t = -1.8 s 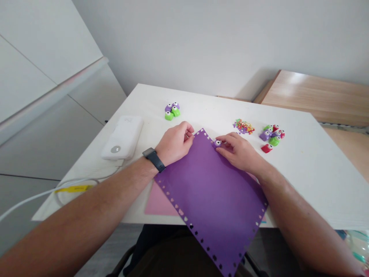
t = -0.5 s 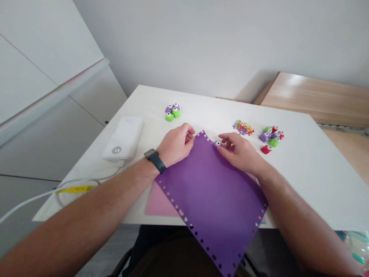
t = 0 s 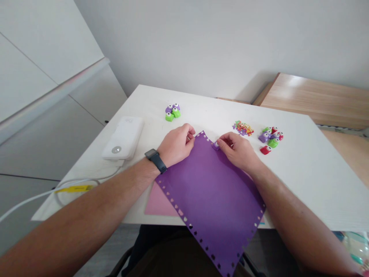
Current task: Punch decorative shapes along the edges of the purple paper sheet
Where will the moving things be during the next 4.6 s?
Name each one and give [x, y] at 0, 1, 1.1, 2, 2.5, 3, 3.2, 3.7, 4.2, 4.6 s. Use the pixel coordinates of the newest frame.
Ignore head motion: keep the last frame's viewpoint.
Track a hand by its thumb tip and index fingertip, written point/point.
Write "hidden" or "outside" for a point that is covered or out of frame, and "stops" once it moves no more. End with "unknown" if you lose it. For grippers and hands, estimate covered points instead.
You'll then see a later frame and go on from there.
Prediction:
small purple craft punch: [216, 146] hidden hidden hidden [216, 146] [220, 143] [222, 140] [224, 139] [224, 135] [234, 130]
left hand: [193, 139]/[195, 136] [216, 152]/[222, 143] [216, 152]/[221, 144] [212, 150]/[219, 145] [206, 149]/[211, 134] [204, 150]/[204, 133] [204, 150]/[204, 133] [202, 149]/[203, 129] [200, 142]/[201, 140] [200, 142]/[200, 141]
right hand: [219, 141]/[220, 143] [218, 141]/[224, 149] [218, 142]/[224, 149] [218, 141]/[223, 149] [218, 140]/[222, 145] [220, 145]/[218, 140] [222, 142]/[221, 138] [224, 141]/[223, 137] [223, 137]/[220, 134] [233, 131]/[232, 130]

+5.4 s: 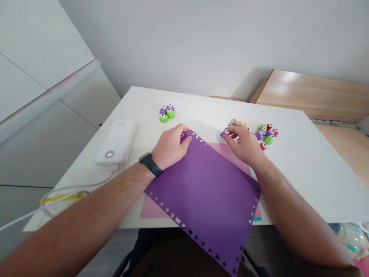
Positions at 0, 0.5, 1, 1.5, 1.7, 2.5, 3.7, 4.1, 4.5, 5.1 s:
small purple craft punch: [225, 134] [222, 134] [227, 129] [215, 130] [211, 126] [277, 141] [272, 139] [272, 145] stops
right hand: [225, 136]/[224, 132] [224, 136]/[224, 133] [228, 131]/[229, 127] [215, 130]/[215, 127] [212, 126]/[213, 124] [277, 141]/[281, 141] [262, 135]/[265, 134] [205, 124]/[207, 119] [177, 115]/[179, 107] [175, 110]/[175, 106]

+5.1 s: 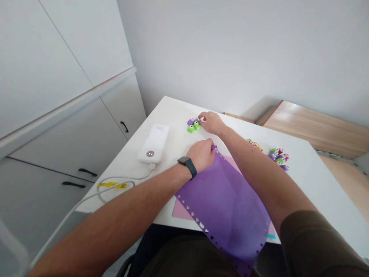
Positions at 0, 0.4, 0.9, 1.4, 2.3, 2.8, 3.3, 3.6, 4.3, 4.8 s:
purple paper sheet with punched edges: [226, 206] [225, 205] [224, 199] stops
small purple craft punch: [199, 121] [216, 126] [236, 148] [233, 154] [232, 155] [229, 158] stops
right hand: [200, 122]/[199, 118] [218, 130]/[217, 125] [236, 151]/[237, 148] [233, 157]/[233, 153] [232, 157]/[233, 155] [230, 160]/[230, 158] [229, 161]/[229, 158] [229, 161]/[229, 158] [233, 167]/[232, 158] [236, 166]/[232, 158]

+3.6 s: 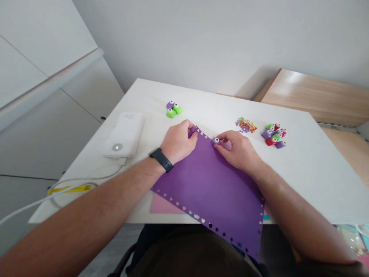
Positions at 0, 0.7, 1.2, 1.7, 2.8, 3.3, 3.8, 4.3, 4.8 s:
right hand: [217, 145]/[216, 142] [221, 151]/[220, 141] [225, 150]/[221, 142] [224, 145]/[220, 139] [217, 149]/[215, 141] [217, 146]/[215, 141] [216, 145]/[214, 140] [220, 144]/[216, 137] [219, 144]/[214, 142]

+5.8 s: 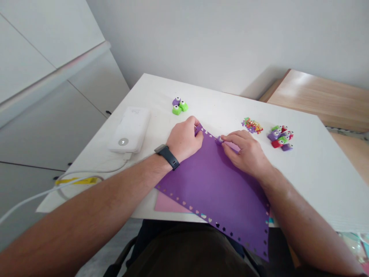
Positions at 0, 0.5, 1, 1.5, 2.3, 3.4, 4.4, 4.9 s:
small purple craft punch: [220, 141] [220, 141] [219, 141] hidden hidden [226, 135] stops
left hand: [200, 131]/[199, 127] [200, 132]/[199, 127] [200, 130]/[200, 122] [213, 145]/[229, 139] [213, 144]/[225, 141] [208, 140]/[209, 137] [207, 142]/[208, 143] [207, 142]/[208, 143]
right hand: [225, 145]/[220, 142] [224, 145]/[219, 142] [222, 145]/[219, 146] [223, 145]/[221, 149] [223, 144]/[220, 147] [226, 139]/[225, 133] [221, 141]/[217, 142] [221, 140]/[217, 141]

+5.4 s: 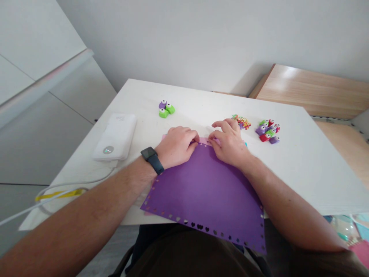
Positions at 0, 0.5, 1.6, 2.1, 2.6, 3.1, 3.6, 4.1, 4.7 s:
right hand: [213, 140]/[209, 142] [213, 141]/[207, 140] [211, 134]/[209, 135] [208, 137]/[207, 138] [210, 135]/[207, 136] [208, 137]/[206, 139] [210, 136]/[206, 138] [232, 121]/[228, 124] [247, 123]/[245, 123]

